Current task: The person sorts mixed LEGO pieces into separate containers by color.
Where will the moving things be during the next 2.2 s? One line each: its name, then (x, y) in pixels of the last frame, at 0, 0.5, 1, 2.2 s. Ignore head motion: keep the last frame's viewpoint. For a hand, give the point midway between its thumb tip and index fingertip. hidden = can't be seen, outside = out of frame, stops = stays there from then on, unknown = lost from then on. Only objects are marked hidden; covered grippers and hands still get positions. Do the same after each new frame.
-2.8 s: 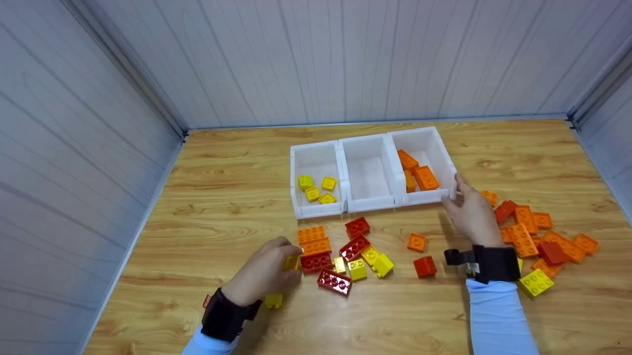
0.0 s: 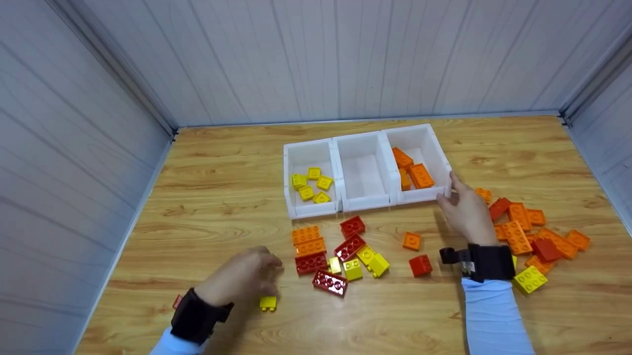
small yellow LEGO brick: (268, 304) (272, 303) (274, 299) (319, 180)

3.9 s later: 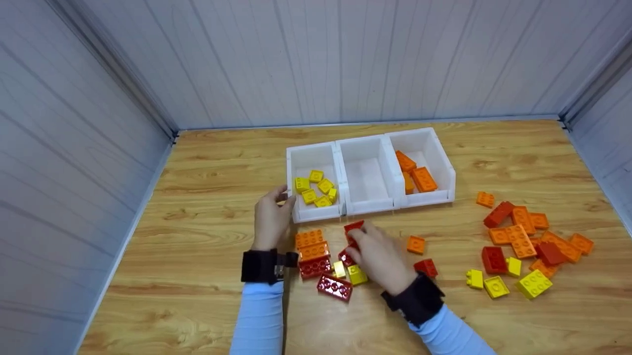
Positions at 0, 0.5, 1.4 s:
long red LEGO brick: (348, 255) (346, 254) (370, 218)
right hand: (345, 241) (337, 250) (358, 219)

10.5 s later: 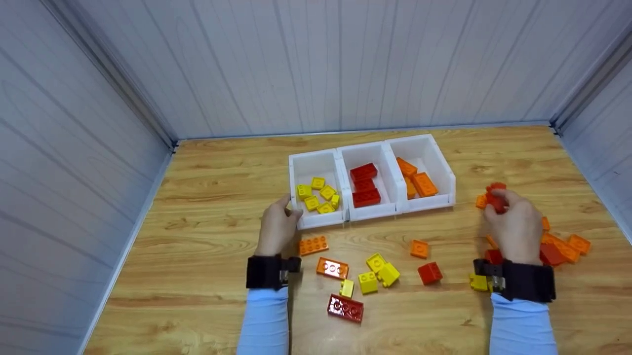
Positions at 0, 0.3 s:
orange-red LEGO brick: (497, 197) (430, 186)
right hand: (486, 197) (433, 189)

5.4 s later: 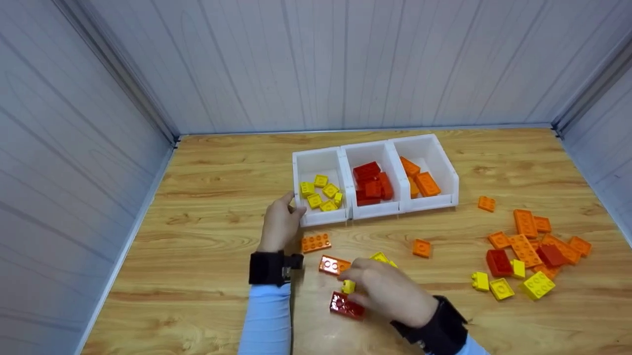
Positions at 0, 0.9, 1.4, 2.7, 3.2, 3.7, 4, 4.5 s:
long red LEGO brick: (347, 306) (341, 301) (379, 184) (368, 173) stops
square orange LEGO plate: (423, 248) (423, 248) (423, 248) (423, 248) (423, 248) (423, 243) (430, 235) (440, 168)

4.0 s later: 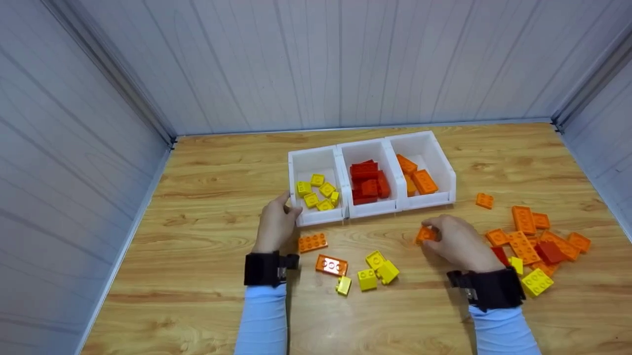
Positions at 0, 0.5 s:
square orange LEGO plate: (427, 234) (436, 166)
right hand: (421, 231) (432, 173)

